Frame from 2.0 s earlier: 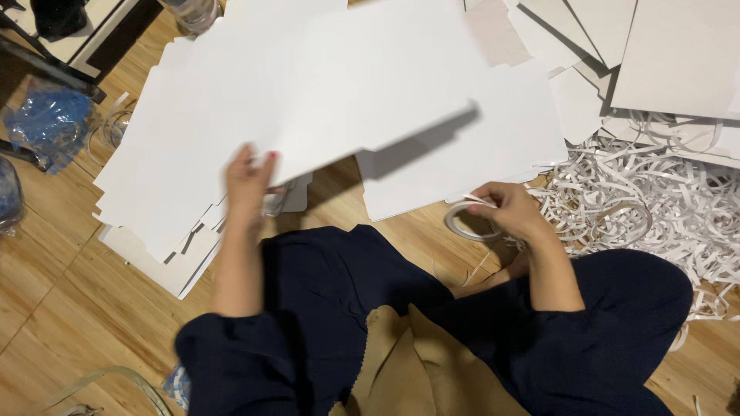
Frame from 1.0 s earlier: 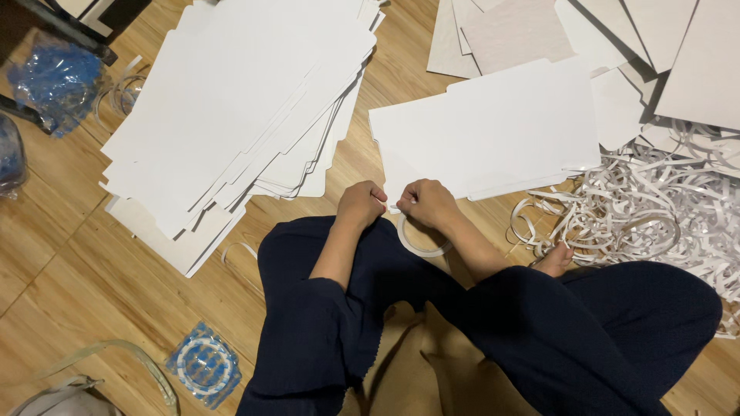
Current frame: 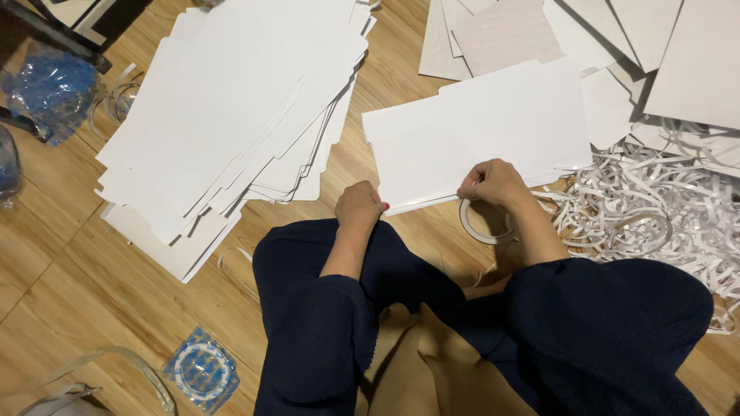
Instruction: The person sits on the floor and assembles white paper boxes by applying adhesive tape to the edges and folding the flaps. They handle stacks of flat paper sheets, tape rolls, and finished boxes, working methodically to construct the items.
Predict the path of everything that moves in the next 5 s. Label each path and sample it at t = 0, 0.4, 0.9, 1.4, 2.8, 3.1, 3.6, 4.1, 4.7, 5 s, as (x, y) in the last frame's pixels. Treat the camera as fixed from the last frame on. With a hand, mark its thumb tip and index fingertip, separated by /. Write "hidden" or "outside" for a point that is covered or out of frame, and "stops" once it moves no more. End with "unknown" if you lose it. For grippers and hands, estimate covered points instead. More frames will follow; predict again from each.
white tape roll: (488, 218) (486, 222) (498, 217) (498, 246) (425, 234) (431, 231) (427, 232) (436, 230) (490, 221) (488, 223)
left hand: (385, 206)/(377, 204) (385, 206)/(376, 203) (468, 237)/(458, 186) (403, 213)/(400, 162) (377, 214)/(378, 206) (379, 212)/(376, 207) (381, 215)/(377, 206) (381, 209)/(374, 202) stops
right hand: (461, 194)/(466, 191) (465, 194)/(468, 192) (461, 187)/(465, 190) (477, 190)/(488, 181) (396, 216)/(397, 217) (396, 219)/(398, 223) (398, 214)/(395, 216) (399, 209)/(403, 208) (465, 198)/(469, 197) (466, 196)/(468, 195)

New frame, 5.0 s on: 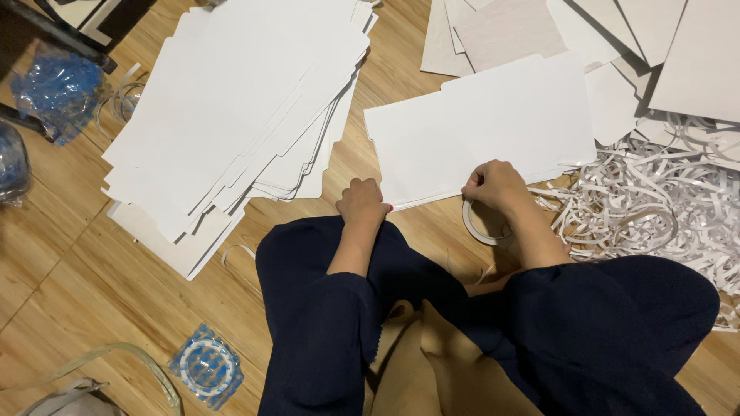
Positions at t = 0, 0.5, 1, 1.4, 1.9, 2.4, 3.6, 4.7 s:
white tape roll: (490, 220) (486, 220) (498, 216) (502, 241) (502, 240) (502, 236) (508, 226) (413, 235)
white die-cut paper sheet: (480, 129) (480, 129) (480, 129) (480, 129) (481, 132) (482, 131) (476, 72) (235, 105)
left hand: (387, 206)/(377, 201) (387, 208)/(375, 195) (463, 230)/(457, 189) (411, 210)/(388, 181) (396, 200)/(387, 198) (391, 198)/(394, 203) (376, 131)/(368, 128) (378, 208)/(382, 205)
right hand: (468, 192)/(471, 191) (469, 190)/(470, 190) (463, 182)/(466, 190) (468, 181)/(502, 167) (474, 190)/(505, 170) (475, 194)/(505, 170) (496, 215)/(498, 210) (395, 207)/(397, 206)

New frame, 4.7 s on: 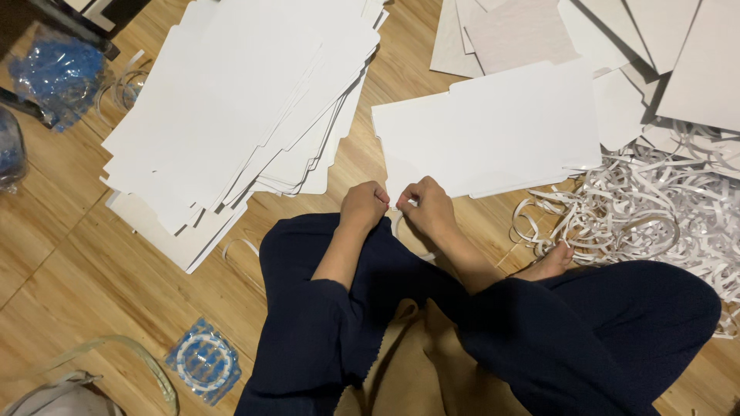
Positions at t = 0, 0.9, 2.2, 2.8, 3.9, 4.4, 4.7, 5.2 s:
white tape roll: (419, 235) (416, 235) (494, 220) (496, 220) (501, 248) (501, 235) (456, 225) (455, 221)
white die-cut paper sheet: (487, 132) (487, 132) (487, 132) (487, 132) (508, 135) (506, 134) (504, 133) (501, 130)
left hand: (382, 206)/(386, 203) (389, 205)/(386, 202) (408, 213)/(407, 174) (467, 235)/(469, 187) (396, 184)/(393, 182) (407, 179)/(405, 182) stops
right hand: (400, 206)/(402, 205) (401, 205)/(406, 202) (477, 190)/(477, 190) (478, 187)/(478, 188) (460, 212)/(494, 176) (454, 198)/(482, 181) (414, 194)/(432, 185) (422, 192)/(428, 187)

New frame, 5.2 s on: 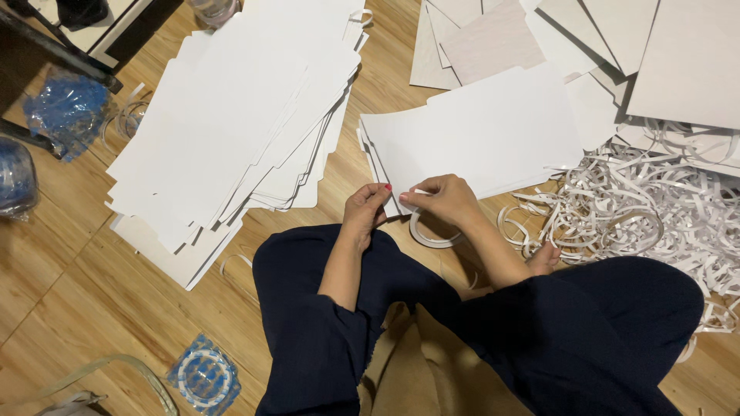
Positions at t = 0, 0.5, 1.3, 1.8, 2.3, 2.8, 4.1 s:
white tape roll: (437, 224) (436, 225) (435, 220) (463, 226) (426, 238) (415, 240) (484, 217)
white die-cut paper sheet: (472, 135) (472, 135) (488, 131) (359, 89) (229, 121) stops
left hand: (391, 186)/(388, 188) (387, 188)/(385, 185) (373, 177)/(375, 182) (292, 157)/(289, 161) (181, 191)/(126, 198) (374, 217)/(375, 209) (382, 216)/(369, 197)
right hand: (404, 198)/(410, 194) (404, 223)/(407, 196) (422, 202)/(422, 195) (466, 207)/(462, 201) (405, 209)/(411, 215) (393, 213)/(399, 216) (458, 197)/(464, 194)

